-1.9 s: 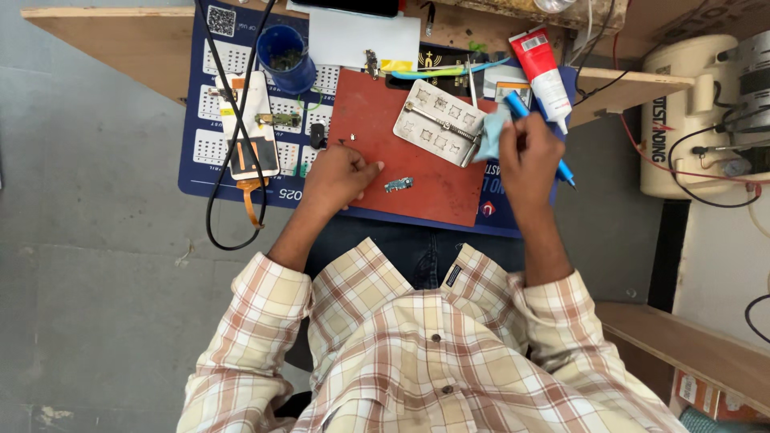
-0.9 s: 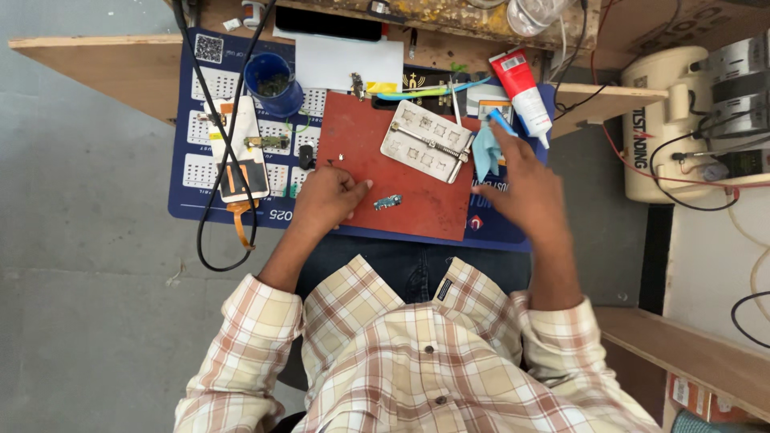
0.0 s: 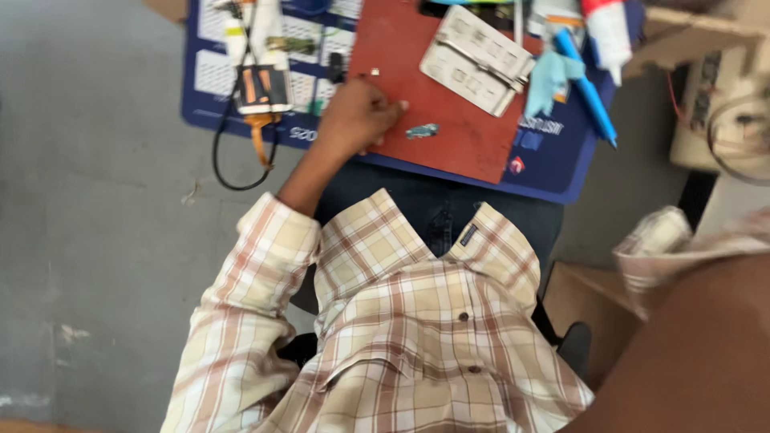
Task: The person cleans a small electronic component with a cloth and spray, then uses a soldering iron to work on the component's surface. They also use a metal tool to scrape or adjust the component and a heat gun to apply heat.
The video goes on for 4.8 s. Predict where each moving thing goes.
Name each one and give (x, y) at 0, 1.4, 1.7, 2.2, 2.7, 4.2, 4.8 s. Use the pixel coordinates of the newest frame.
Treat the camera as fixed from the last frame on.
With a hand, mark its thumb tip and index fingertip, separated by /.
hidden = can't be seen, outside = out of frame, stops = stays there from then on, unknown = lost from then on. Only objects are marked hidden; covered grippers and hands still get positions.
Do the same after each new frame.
left hand: (403, 106)/(381, 133) (401, 112)/(375, 139) (401, 104)/(376, 133) (398, 108)/(376, 135) (397, 110)/(378, 135) (344, 201)/(383, 78) (512, 134)/(530, 15)
right hand: (373, 341)/(346, 339) (514, 378)/(487, 357) (507, 242)/(497, 258) (496, 204)/(488, 234) (523, 229)/(513, 256) (367, 266)/(390, 182) (477, 268)/(513, 148)

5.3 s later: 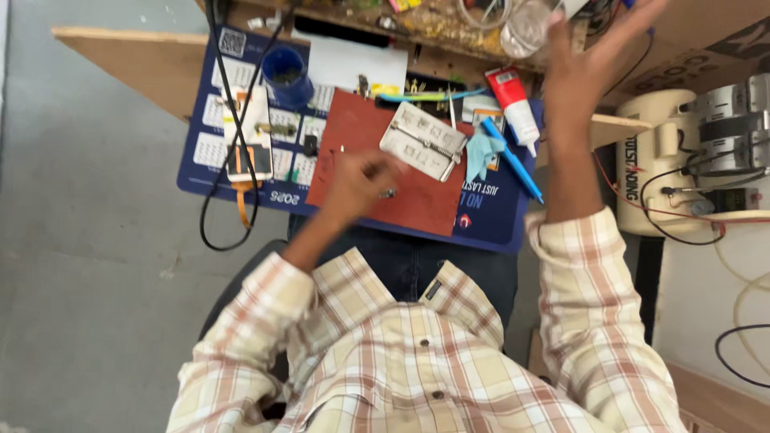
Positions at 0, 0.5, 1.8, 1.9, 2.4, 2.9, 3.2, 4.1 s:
blue-handled soldering iron: (652, 4) (652, 4) (652, 4) (652, 4) outside outside (716, 23) (692, 22)
left hand: (396, 167)/(399, 174) (350, 110)/(348, 114) (310, 100)/(282, 73) (311, 100)/(282, 72) (318, 93)/(272, 62) (319, 95)/(276, 63) (321, 96)/(277, 62) (314, 101)/(275, 66)
right hand: (553, 37)/outside (411, 103)/(450, 58) (566, 53)/(554, 71) (619, 33)/(606, 41) outside (743, 7)/(729, 5) (733, 15)/(716, 19) (696, 11)/(674, 21)

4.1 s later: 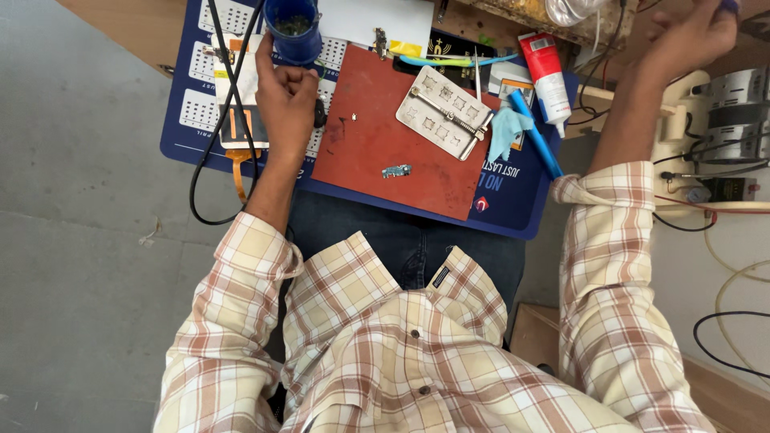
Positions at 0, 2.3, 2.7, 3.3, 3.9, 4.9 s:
black heat gun: hidden hidden outside (368, 124) (323, 161) (332, 154)
blue-handled soldering iron: (729, 6) outside outside hidden hidden hidden
right hand: outside/(699, 2) (522, 194)/(515, 195) (442, 233)/(453, 229) (365, 149)/(385, 91) (328, 189)/(349, 117) (487, 189)/(485, 192)

